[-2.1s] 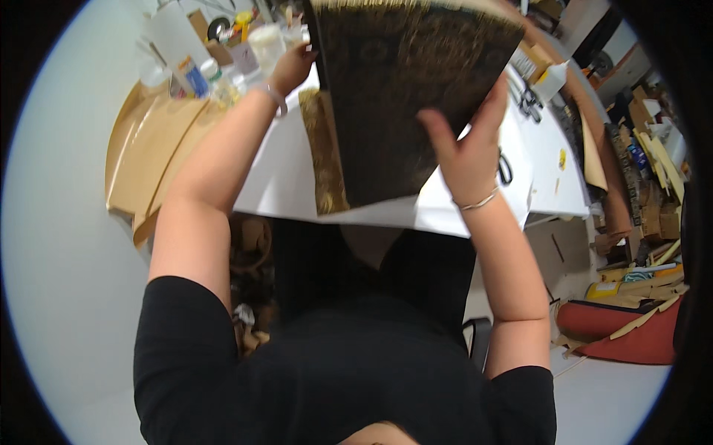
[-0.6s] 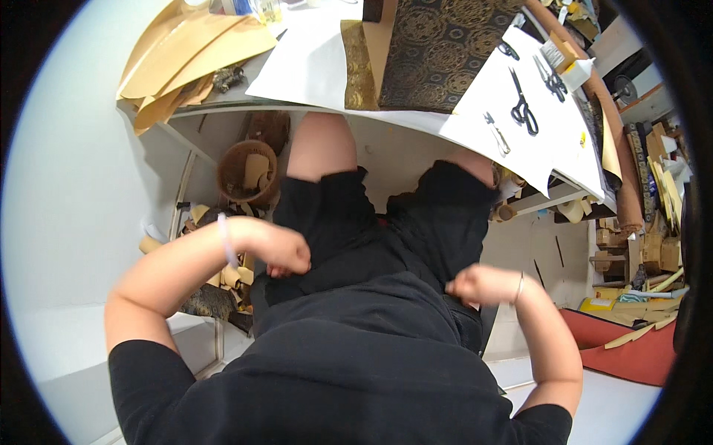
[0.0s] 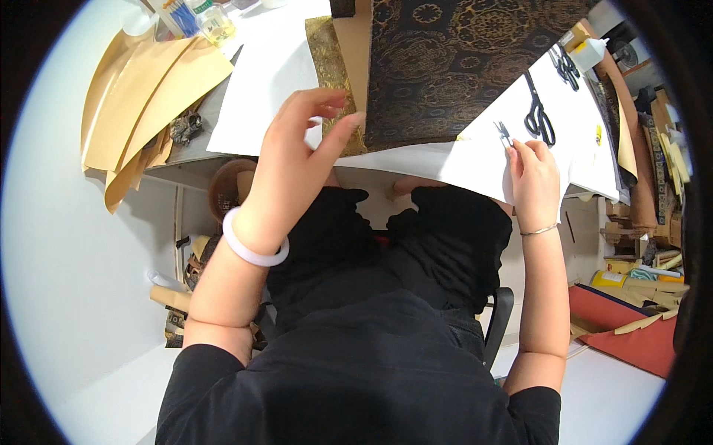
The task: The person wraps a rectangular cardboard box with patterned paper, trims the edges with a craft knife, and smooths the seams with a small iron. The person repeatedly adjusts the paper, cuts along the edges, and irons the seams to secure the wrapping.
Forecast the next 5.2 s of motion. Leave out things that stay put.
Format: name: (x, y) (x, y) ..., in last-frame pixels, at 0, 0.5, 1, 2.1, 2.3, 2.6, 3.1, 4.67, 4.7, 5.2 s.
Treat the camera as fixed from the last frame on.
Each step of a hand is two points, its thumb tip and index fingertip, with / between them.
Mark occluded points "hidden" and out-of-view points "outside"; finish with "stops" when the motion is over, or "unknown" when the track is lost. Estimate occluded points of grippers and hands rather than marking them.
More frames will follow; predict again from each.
box wrapped in black and gold patterned paper: (435, 61) (435, 61) (435, 61) (435, 61) (435, 61) (435, 61) (415, 55) (434, 94) stops
large white paper sheet: (429, 156) (470, 135) (459, 124) (459, 128) (456, 127) (435, 157) (294, 121) stops
small metal thread snips: (505, 137) (505, 137) (505, 137) (505, 137) (505, 137) (505, 137) (499, 147) (452, 214) (458, 214) (451, 200)
left hand: (346, 122)/(337, 102) (261, 163)/(274, 170) (282, 155)/(285, 159) (273, 146)/(305, 152) (274, 145)/(304, 149) (281, 169)/(302, 168) (374, 129)/(361, 122) (414, 196)/(417, 188) (415, 197)/(419, 188) (401, 181)/(411, 177)
right hand: (514, 152)/(521, 143) (552, 183)/(570, 182) (520, 192)/(516, 195) (548, 170)/(527, 163) (547, 159)/(529, 150) (560, 176)/(531, 180) (502, 164)/(509, 149) (468, 206)/(442, 196) (471, 204)/(446, 193) (459, 189)/(441, 185)

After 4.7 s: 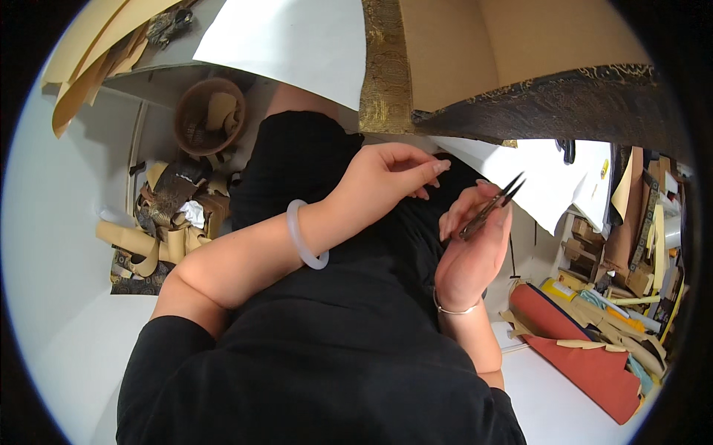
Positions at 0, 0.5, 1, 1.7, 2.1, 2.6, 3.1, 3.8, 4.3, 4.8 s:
box wrapped in black and gold patterned paper: (518, 76) (518, 76) (507, 79) (505, 84) (506, 88) (500, 93) (477, 91) (465, 85) (456, 84) (452, 83)
small metal thread snips: (490, 207) (471, 183) (450, 182) (438, 183) (415, 187) (407, 174) (406, 163) (407, 155) stops
left hand: (438, 169)/(440, 158) (426, 146)/(433, 143) (419, 135)/(429, 138) (415, 146)/(425, 143) (364, 107)/(399, 132) (361, 106)/(399, 125) (355, 107)/(392, 123) (354, 106)/(394, 124) (349, 106)/(392, 124) (349, 103)/(394, 126)
right hand: (506, 200)/(478, 178) (484, 175)/(461, 163) (457, 181)/(435, 167) (445, 180)/(421, 171) (423, 174)/(395, 179) (414, 160)/(384, 166) (413, 155)/(382, 162) stops

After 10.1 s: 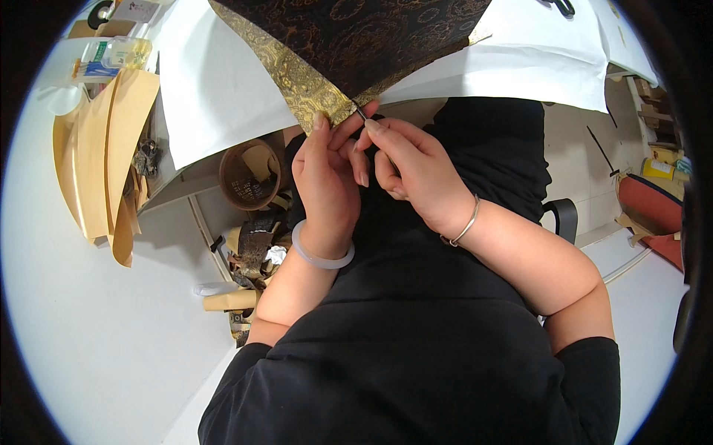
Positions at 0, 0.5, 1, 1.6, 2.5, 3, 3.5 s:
box wrapped in black and gold patterned paper: hidden (353, 45) (353, 44) (340, 29) (189, 23) (184, 48) (198, 46)
small metal thread snips: (369, 123) (368, 122) (368, 123) (430, 137) (451, 118) (428, 121) (426, 119)
right hand: (377, 121)/(363, 150) (376, 121)/(363, 149) (376, 121)/(366, 149) (437, 119)/(409, 148) (460, 127)/(441, 149) (435, 130)/(421, 153) (429, 127)/(419, 159)

